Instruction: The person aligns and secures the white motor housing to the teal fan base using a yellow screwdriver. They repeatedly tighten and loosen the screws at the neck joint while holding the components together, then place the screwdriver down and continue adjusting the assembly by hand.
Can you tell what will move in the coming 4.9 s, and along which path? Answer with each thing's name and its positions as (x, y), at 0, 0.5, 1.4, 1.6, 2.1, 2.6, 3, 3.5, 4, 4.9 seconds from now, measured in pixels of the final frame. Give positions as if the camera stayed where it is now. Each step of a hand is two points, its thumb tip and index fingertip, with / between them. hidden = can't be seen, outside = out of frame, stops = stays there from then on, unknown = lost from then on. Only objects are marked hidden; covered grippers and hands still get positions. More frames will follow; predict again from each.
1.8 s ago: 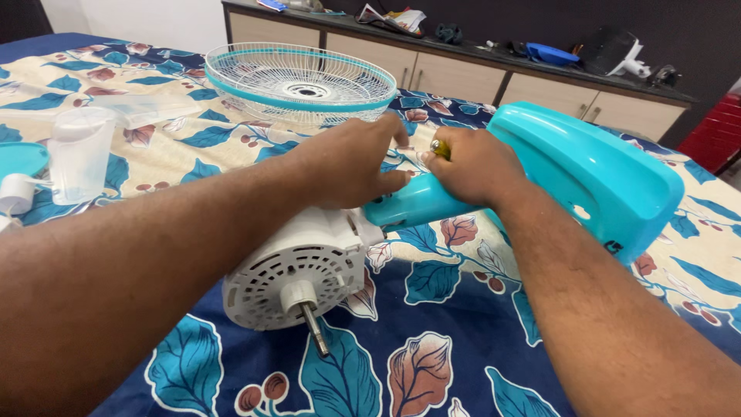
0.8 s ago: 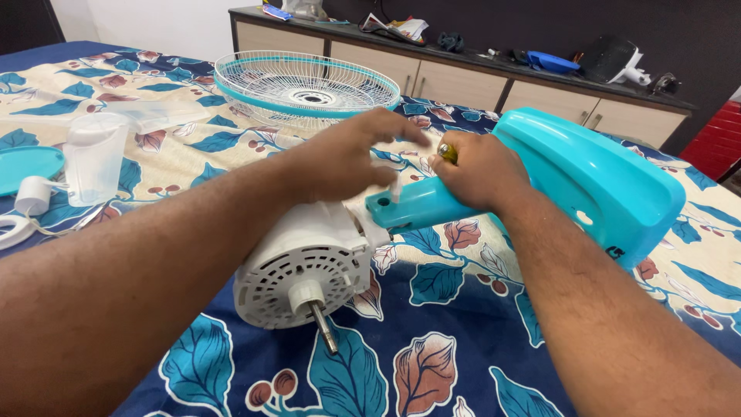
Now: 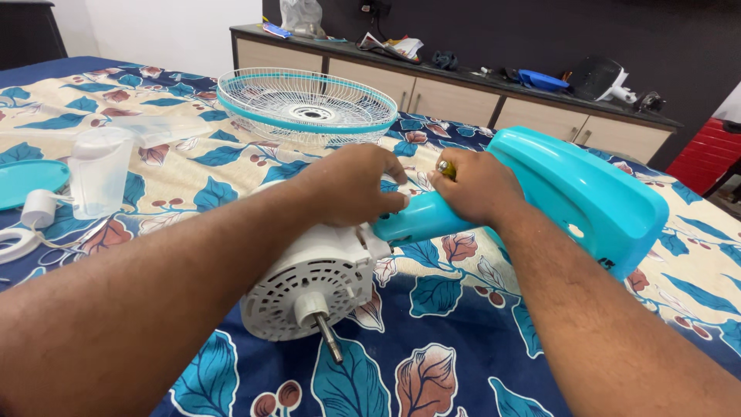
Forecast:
teal fan base with white motor housing: (426, 217) (428, 215) (412, 208) (403, 204) (423, 201) (397, 178) (391, 172) (387, 170) (377, 176) (397, 186)
yellow screwdriver: (447, 169) (451, 169) (478, 152) (465, 158) (466, 158) (456, 165) (426, 194) (405, 202) (406, 177) (466, 188)
left hand: (404, 206)/(402, 180) (401, 191)/(409, 192) (281, 183)/(259, 186) (267, 203)/(255, 197) (400, 259)/(372, 244) (376, 230)/(354, 205) (373, 230)/(352, 197) (377, 228)/(359, 196) (375, 235)/(351, 198) (379, 236)/(354, 205)
right hand: (432, 178)/(444, 178) (435, 177)/(446, 180) (470, 127)/(466, 144) (489, 122)/(472, 152) (502, 130)/(473, 153) (480, 151)/(465, 158) (442, 180)/(435, 191) (380, 193)/(400, 188) (392, 154)/(402, 177) (471, 149)/(468, 182)

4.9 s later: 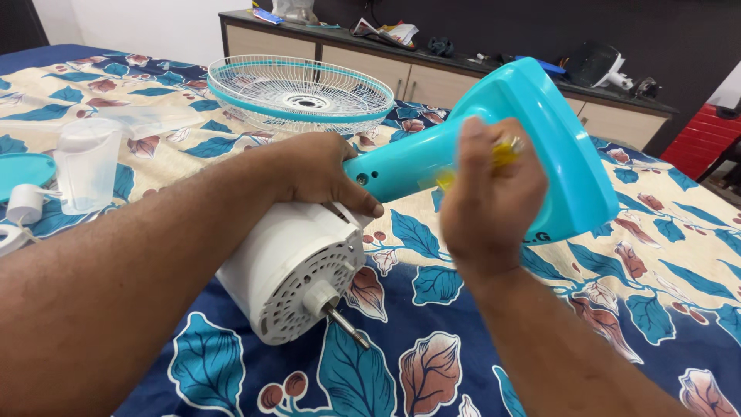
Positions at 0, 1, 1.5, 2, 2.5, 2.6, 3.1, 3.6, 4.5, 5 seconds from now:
teal fan base with white motor housing: (399, 166) (410, 170) (407, 173) (401, 179) (401, 179) (401, 179) (401, 179) (391, 187) (393, 201) (399, 199)
yellow screwdriver: (469, 169) (434, 226) (449, 215) (462, 236) (444, 238) (442, 237) (424, 263) stops
small white plastic piece: hidden hidden hidden hidden (259, 150) (271, 138) (406, 161) (396, 169) (388, 170) (393, 188)
left hand: (377, 221)/(350, 190) (383, 238)/(362, 202) (351, 120)/(354, 137) (246, 217)/(257, 192) (256, 165)/(253, 148) (270, 153)/(265, 135) (396, 176)/(405, 152) (372, 209)/(362, 170) (373, 214)/(365, 185) (374, 215)/(363, 186)
right hand: (473, 129)/(469, 164) (456, 154)/(434, 172) (483, 165)/(443, 177) (451, 232)/(478, 198) (425, 244)/(435, 223) (425, 244)/(439, 219) (405, 174)/(407, 151) (398, 180)/(405, 175) (374, 178)/(394, 169) (399, 191)/(386, 173)

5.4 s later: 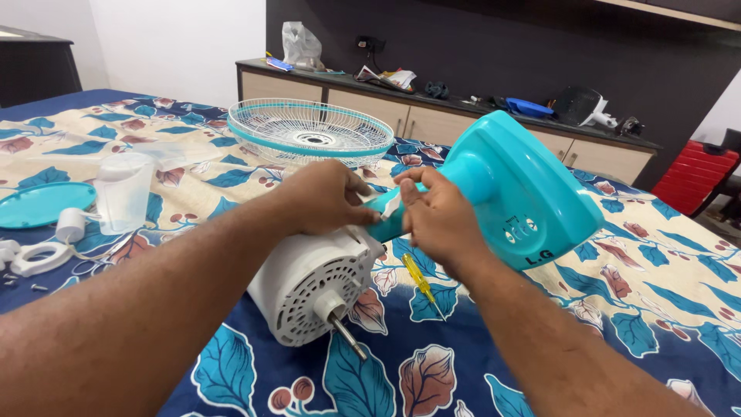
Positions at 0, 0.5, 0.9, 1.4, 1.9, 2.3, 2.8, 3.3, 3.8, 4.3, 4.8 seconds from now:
teal fan base with white motor housing: (391, 217) (396, 225) (390, 257) (391, 258) (382, 259) (385, 267) (387, 260) (379, 261) (378, 265) (382, 263) (387, 269)
small white plastic piece: (393, 205) (390, 210) (388, 214) (386, 220) (391, 223) (395, 225) hidden hidden hidden hidden hidden
left hand: (374, 225)/(365, 195) (373, 240)/(353, 208) (355, 240)/(358, 237) (350, 248)/(359, 239) (349, 248)/(358, 237) (352, 251)/(362, 244) (348, 249)/(358, 245) (349, 249)/(360, 240) (346, 248)/(357, 242) (346, 248)/(355, 246) (347, 240)/(354, 229)
right hand: (393, 178)/(388, 181) (394, 205)/(408, 186) (388, 234)/(380, 211) (390, 212)/(384, 188) (376, 210)/(395, 187) (385, 238)/(376, 209) (381, 211)/(400, 207) (379, 205)/(387, 206) (379, 217)/(386, 199) (376, 223)/(397, 212) (389, 233)/(377, 216)

